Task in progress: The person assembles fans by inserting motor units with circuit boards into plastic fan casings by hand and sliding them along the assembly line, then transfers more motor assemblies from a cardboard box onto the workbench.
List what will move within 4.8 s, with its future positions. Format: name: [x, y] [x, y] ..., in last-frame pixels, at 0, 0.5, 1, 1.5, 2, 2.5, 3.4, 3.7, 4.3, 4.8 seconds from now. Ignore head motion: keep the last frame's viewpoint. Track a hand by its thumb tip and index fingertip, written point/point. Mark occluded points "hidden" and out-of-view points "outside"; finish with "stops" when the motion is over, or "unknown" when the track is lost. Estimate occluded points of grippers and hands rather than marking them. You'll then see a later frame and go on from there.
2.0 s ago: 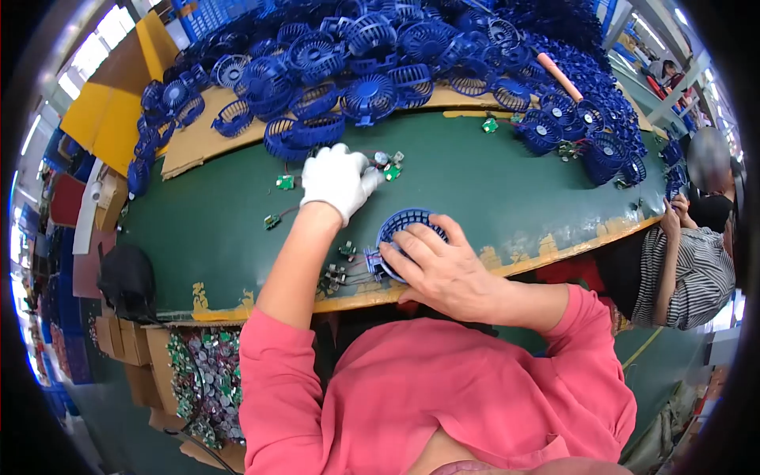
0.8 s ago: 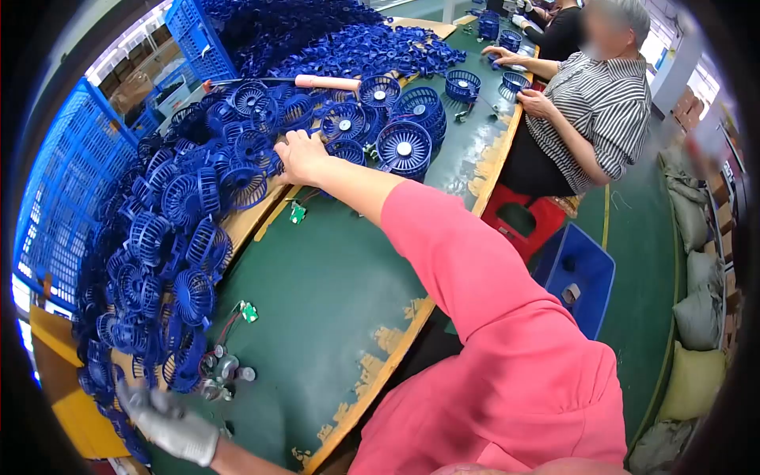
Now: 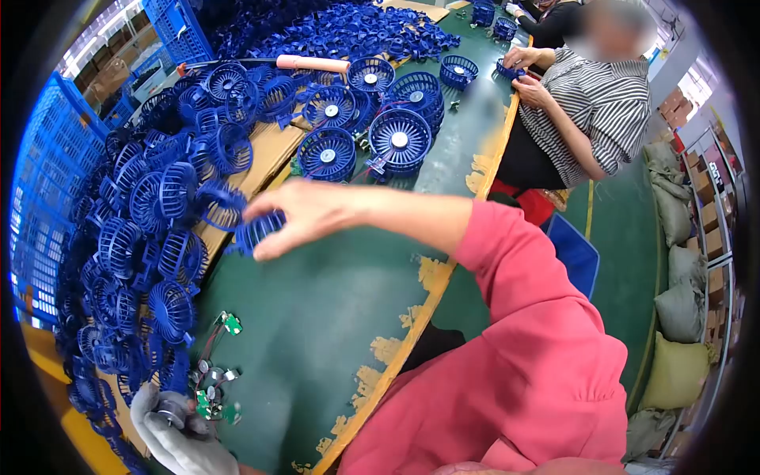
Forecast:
blue fan casing: [259, 230] [326, 387] [324, 399] [329, 392] [318, 402] [309, 421] [312, 424] [312, 424] [312, 424] hidden
blue fan casing: hidden hidden hidden hidden hidden hidden [186, 287] [201, 282] [236, 321] [310, 407]
motor with wired circuit board: [172, 412] [292, 442] hidden hidden hidden [308, 419] [313, 423] [313, 423] [313, 423] hidden
motor with wired circuit board: hidden hidden hidden hidden hidden hidden [156, 453] outside outside [288, 458]
left hand: [137, 410]/[150, 379] [274, 439]/[262, 415] [318, 430]/[293, 405] [334, 422]/[309, 399] [319, 430]/[303, 417] [262, 444]/[246, 434] [162, 464]/[142, 454] outside outside [283, 468]/[277, 468]
right hand: [263, 249]/[252, 219] [307, 368]/[299, 369] [339, 445]/[303, 435] [342, 393]/[342, 390] [325, 403]/[325, 398] [316, 415]/[291, 407] [221, 311]/[194, 315] [235, 299]/[216, 288] [269, 348]/[243, 334] [352, 418]/[322, 425]

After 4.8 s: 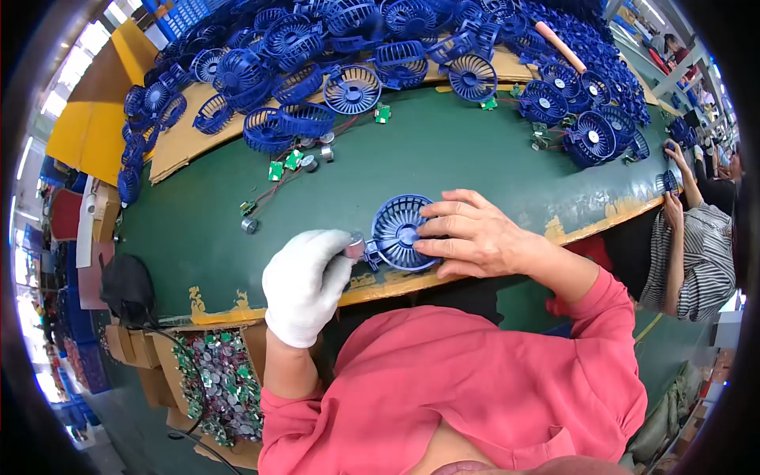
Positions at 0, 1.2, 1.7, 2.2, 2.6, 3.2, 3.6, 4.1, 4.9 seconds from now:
blue fan casing: [473, 78] [473, 78] [473, 77] [444, 136] [407, 226] stops
blue fan casing: [451, 47] [451, 47] [451, 47] [451, 47] [451, 47] [451, 47] [451, 47] [451, 47] [464, 94]
motor with wired circuit board: [354, 248] hidden [409, 235] [409, 235] hidden hidden hidden hidden hidden
motor with wired circuit board: hidden hidden hidden [222, 128] [283, 247] [406, 225] stops
left hand: [343, 250]/[348, 240] [385, 272]/[382, 243] [324, 162]/[332, 147] [232, 138]/[222, 118] [276, 243]/[282, 211] [391, 275]/[376, 224] [381, 271]/[378, 245] [382, 276]/[379, 247] [259, 218]/[240, 214]
right hand: [438, 267]/[417, 246] [413, 251]/[409, 237] [463, 115]/[465, 97] [467, 149]/[471, 147] [424, 284]/[413, 259] [411, 244]/[400, 222] [408, 248]/[406, 228] [409, 254]/[409, 231] [491, 101]/[488, 98]

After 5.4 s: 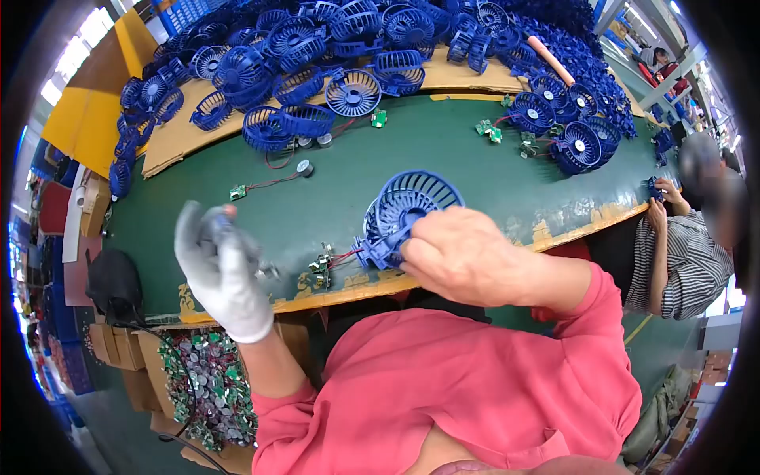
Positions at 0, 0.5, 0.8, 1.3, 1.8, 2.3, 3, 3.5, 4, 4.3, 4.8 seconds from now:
blue fan casing: [418, 211] [405, 226] [410, 224] [398, 224] [408, 225] [562, 215] [602, 174] stops
blue fan casing: hidden hidden hidden hidden hidden hidden hidden [401, 67] [394, 67] [400, 88] [490, 146]
motor with wired circuit board: [217, 226] hidden hidden hidden [411, 226] [569, 213] [607, 172] [609, 171] hidden hidden hidden
motor with wired circuit board: [305, 169] [305, 169] [305, 169] [305, 169] [305, 169] [305, 169] [305, 169] [305, 169] [313, 174] [319, 178] [331, 187]
left hand: [226, 234]/[204, 208] [396, 281]/[408, 257] [391, 272]/[381, 232] [375, 265]/[375, 237] [391, 277]/[367, 192] [403, 265]/[392, 202] [396, 257]/[397, 225] [307, 183]/[292, 158] [399, 224]/[402, 208] [392, 214]/[393, 199] [335, 196]/[331, 176]
right hand: [415, 269]/[415, 255] [397, 277]/[385, 240] [411, 236]/[411, 221] [404, 243]/[401, 223] [403, 285]/[441, 190] [538, 252]/[566, 203] [585, 199]/[604, 187] [513, 207]/[514, 175] [405, 71]/[391, 47] [410, 90]/[396, 71] [507, 129]/[504, 123]

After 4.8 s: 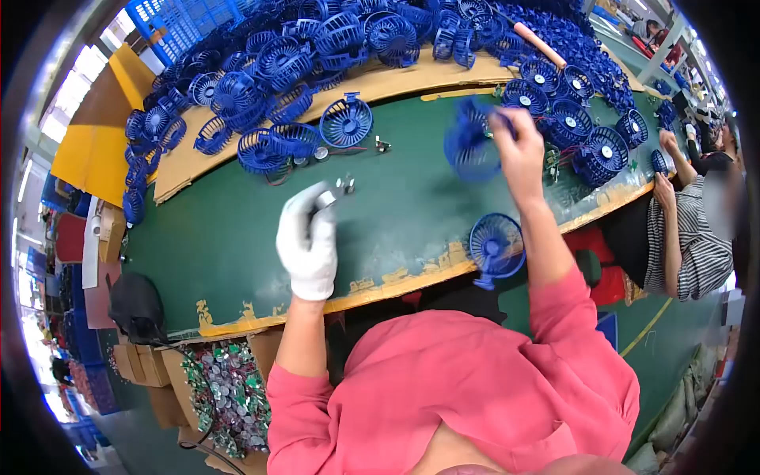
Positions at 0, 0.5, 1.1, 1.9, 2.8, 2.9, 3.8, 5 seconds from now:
blue fan casing: [477, 140] [411, 145] [396, 247] [392, 259] [395, 262] [395, 261] [395, 261] hidden
blue fan casing: [496, 246] [496, 246] [496, 246] [496, 246] [496, 246] [496, 246] [436, 177] [377, 261]
motor with wired circuit board: [324, 198] [305, 242] [308, 260] [391, 250] [394, 261] [394, 261] [394, 261] hidden
motor with wired circuit board: hidden hidden hidden hidden hidden hidden [322, 175] [359, 300]
left hand: [328, 207]/[323, 189] [312, 258]/[297, 224] [298, 261]/[295, 242] [375, 282]/[344, 238] [319, 269]/[309, 251] [301, 245]/[289, 228] [332, 178]/[327, 167] [384, 310]/[344, 258]
right hand: [493, 121]/[490, 116] [422, 119]/[423, 116] [386, 223]/[387, 213] [391, 261]/[377, 242] [368, 252]/[362, 237] [338, 233]/[339, 216] [459, 196]/[460, 191] [373, 322]/[350, 280]

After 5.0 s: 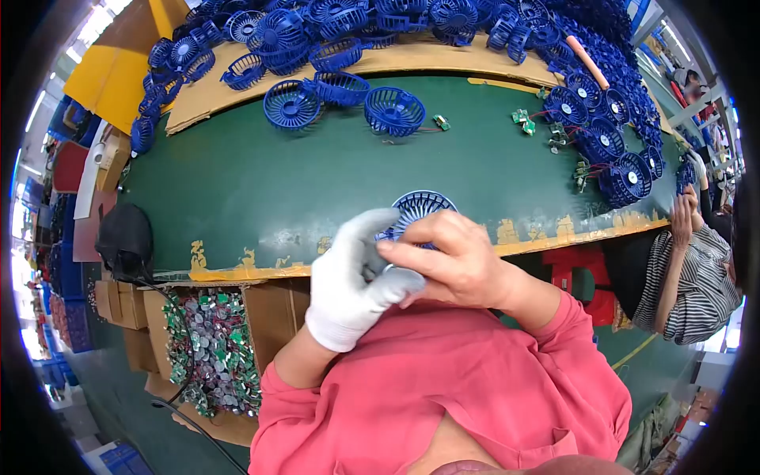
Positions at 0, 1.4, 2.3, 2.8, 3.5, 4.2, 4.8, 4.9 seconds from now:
blue fan casing: [394, 112] [394, 112] [497, 186] [431, 202] [420, 215] [416, 222] stops
motor with wired circuit board: [386, 264] [422, 230] [422, 230] hidden hidden hidden hidden hidden
motor with wired circuit board: hidden hidden [381, 134] [247, 118] hidden hidden [420, 227] [420, 227]
left hand: [422, 277]/[381, 215] [378, 256]/[367, 205] [388, 146]/[379, 130] [231, 121]/[236, 94] [409, 266]/[391, 203] [384, 257]/[388, 233] [283, 139]/[280, 116] [283, 138]/[283, 123]
right hand: [399, 289]/[390, 237] [397, 208]/[397, 184] [515, 194]/[521, 191] [471, 192]/[462, 187] [400, 292]/[382, 243] [424, 238]/[414, 218] [421, 199]/[410, 170] [422, 187]/[413, 163]

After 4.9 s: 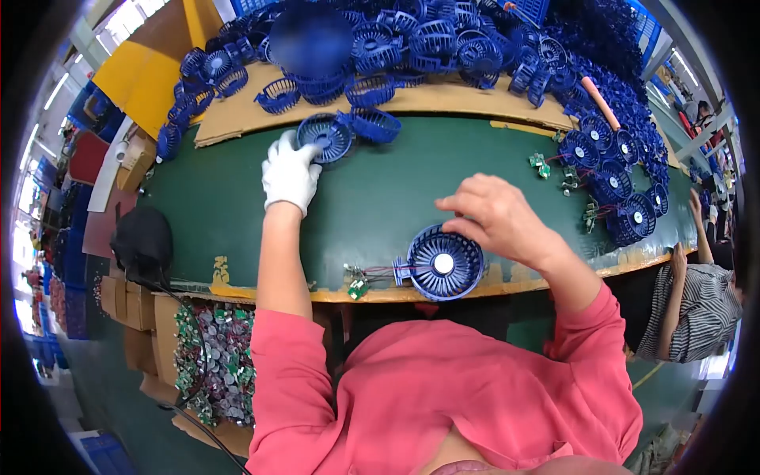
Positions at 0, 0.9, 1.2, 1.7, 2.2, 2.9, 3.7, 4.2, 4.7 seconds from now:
blue fan casing: [374, 125] [465, 191] [488, 192] [451, 251] [459, 253] [444, 256] [446, 258] [470, 259] [610, 246]
blue fan casing: [324, 139] [387, 139] stops
motor with wired circuit board: hidden [324, 136] [316, 141] [288, 112] [425, 271] [448, 253] [461, 257] [467, 259] [610, 246]
left hand: [316, 167]/[317, 153] [330, 130]/[319, 121] [329, 144]/[315, 141] [290, 113]/[288, 100] [431, 276]/[417, 216] [413, 288]/[422, 256] [414, 294]/[417, 234] [451, 302]/[441, 217] [475, 298]/[484, 238]
right hand: [449, 228]/[443, 206] [483, 200]/[489, 197] [508, 195]/[506, 194] [479, 237]/[471, 232] [445, 310]/[433, 239] [452, 267]/[451, 246] [442, 280]/[438, 256] [450, 304]/[511, 228] [593, 275]/[615, 234]

